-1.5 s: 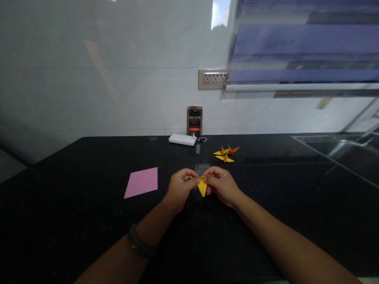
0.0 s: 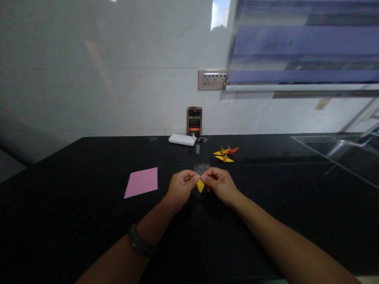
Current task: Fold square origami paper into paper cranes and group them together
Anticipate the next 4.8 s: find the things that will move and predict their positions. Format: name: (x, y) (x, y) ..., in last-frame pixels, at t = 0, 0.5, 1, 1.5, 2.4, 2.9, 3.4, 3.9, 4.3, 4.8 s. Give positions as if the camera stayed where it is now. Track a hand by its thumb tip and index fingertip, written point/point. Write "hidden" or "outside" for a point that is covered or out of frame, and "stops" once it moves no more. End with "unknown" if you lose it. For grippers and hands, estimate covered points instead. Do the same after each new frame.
yellow origami paper: (201, 185) (199, 185) (200, 182) (200, 177) (200, 176) (198, 178) (199, 179) (198, 182) (200, 181) (202, 179)
right hand: (201, 177)/(203, 180) (200, 179)/(203, 184) (203, 175)/(203, 182) (203, 175)/(204, 179) (201, 175)/(202, 177) (198, 183)/(201, 187) (201, 184)/(198, 176) (203, 177)/(201, 181) (205, 176)/(202, 179) (207, 175)/(203, 176)

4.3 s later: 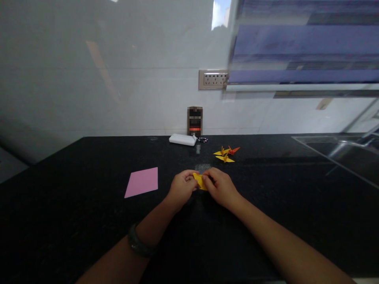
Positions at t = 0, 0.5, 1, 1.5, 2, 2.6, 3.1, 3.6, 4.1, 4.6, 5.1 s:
left hand: (198, 181)/(200, 174) (200, 173)/(201, 177) (201, 176)/(203, 177) (199, 174)/(202, 174) stops
right hand: (205, 176)/(202, 179) (207, 175)/(204, 176) (209, 172)/(206, 170) (206, 175)/(200, 169) (206, 177)/(198, 172) (205, 178)/(197, 172) (204, 177)/(200, 178) (201, 177)/(202, 180) (199, 179)/(201, 180) (199, 180)/(199, 181) (204, 179)/(205, 178)

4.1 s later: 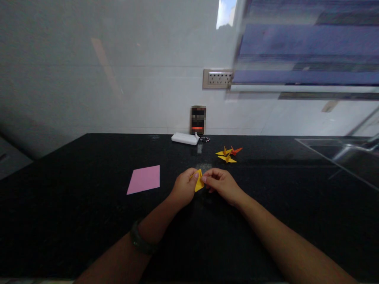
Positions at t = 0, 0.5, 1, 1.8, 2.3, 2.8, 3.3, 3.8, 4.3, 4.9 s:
yellow origami paper: (200, 181) (198, 180) (200, 181) (200, 179) (202, 173) (202, 177) (205, 171) (203, 172) (204, 176) (202, 177)
left hand: (199, 173)/(201, 178) (198, 173)/(200, 177) (199, 174)/(201, 176) (206, 178)/(203, 175) (206, 180)/(204, 174) (206, 176)/(204, 170) (198, 172)/(202, 170) (196, 167)/(202, 171) (203, 174)/(205, 176) (205, 174)/(203, 175)
right hand: (201, 178)/(203, 179) (201, 179)/(201, 180) (206, 178)/(207, 177) (205, 178)/(206, 181) (204, 177)/(203, 178) (203, 178)/(199, 180) (206, 175)/(200, 174) (206, 176)/(199, 174) (203, 181)/(198, 184) (206, 175)/(208, 172)

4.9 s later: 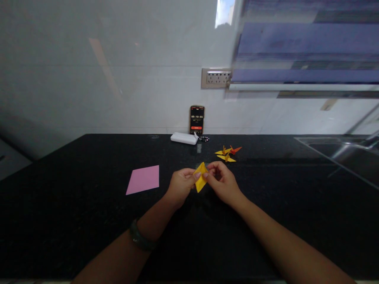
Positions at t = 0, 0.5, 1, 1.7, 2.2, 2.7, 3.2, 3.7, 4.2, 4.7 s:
left hand: (204, 173)/(202, 174) (203, 177)/(204, 176) (196, 171)/(197, 174) (203, 176)/(203, 176) (205, 175)/(207, 180) (201, 173)/(199, 179) (199, 172)/(197, 173) (203, 174)/(203, 171) (200, 171)/(202, 179) (204, 174)/(203, 181)
right hand: (205, 174)/(207, 171) (206, 176)/(203, 179) (205, 183)/(206, 187) (202, 173)/(203, 175) (202, 173)/(206, 177) (202, 176)/(206, 182) (205, 171)/(207, 179) (202, 177)/(206, 180) stops

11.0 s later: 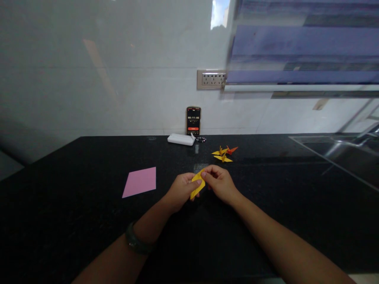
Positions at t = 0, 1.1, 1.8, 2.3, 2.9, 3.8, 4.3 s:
yellow origami paper: (198, 183) (199, 184) (200, 185) (199, 185) (196, 174) stops
left hand: (204, 179)/(202, 184) (204, 182)/(202, 187) (206, 182)/(204, 185) (205, 182)/(203, 186) (202, 178)/(199, 172) (192, 166)/(198, 176) (202, 178)/(202, 174)
right hand: (201, 174)/(202, 176) (206, 171)/(205, 176) (199, 177)/(201, 180) (203, 170)/(203, 181) (209, 167)/(203, 171) (205, 177)/(197, 175) (202, 177)/(200, 169)

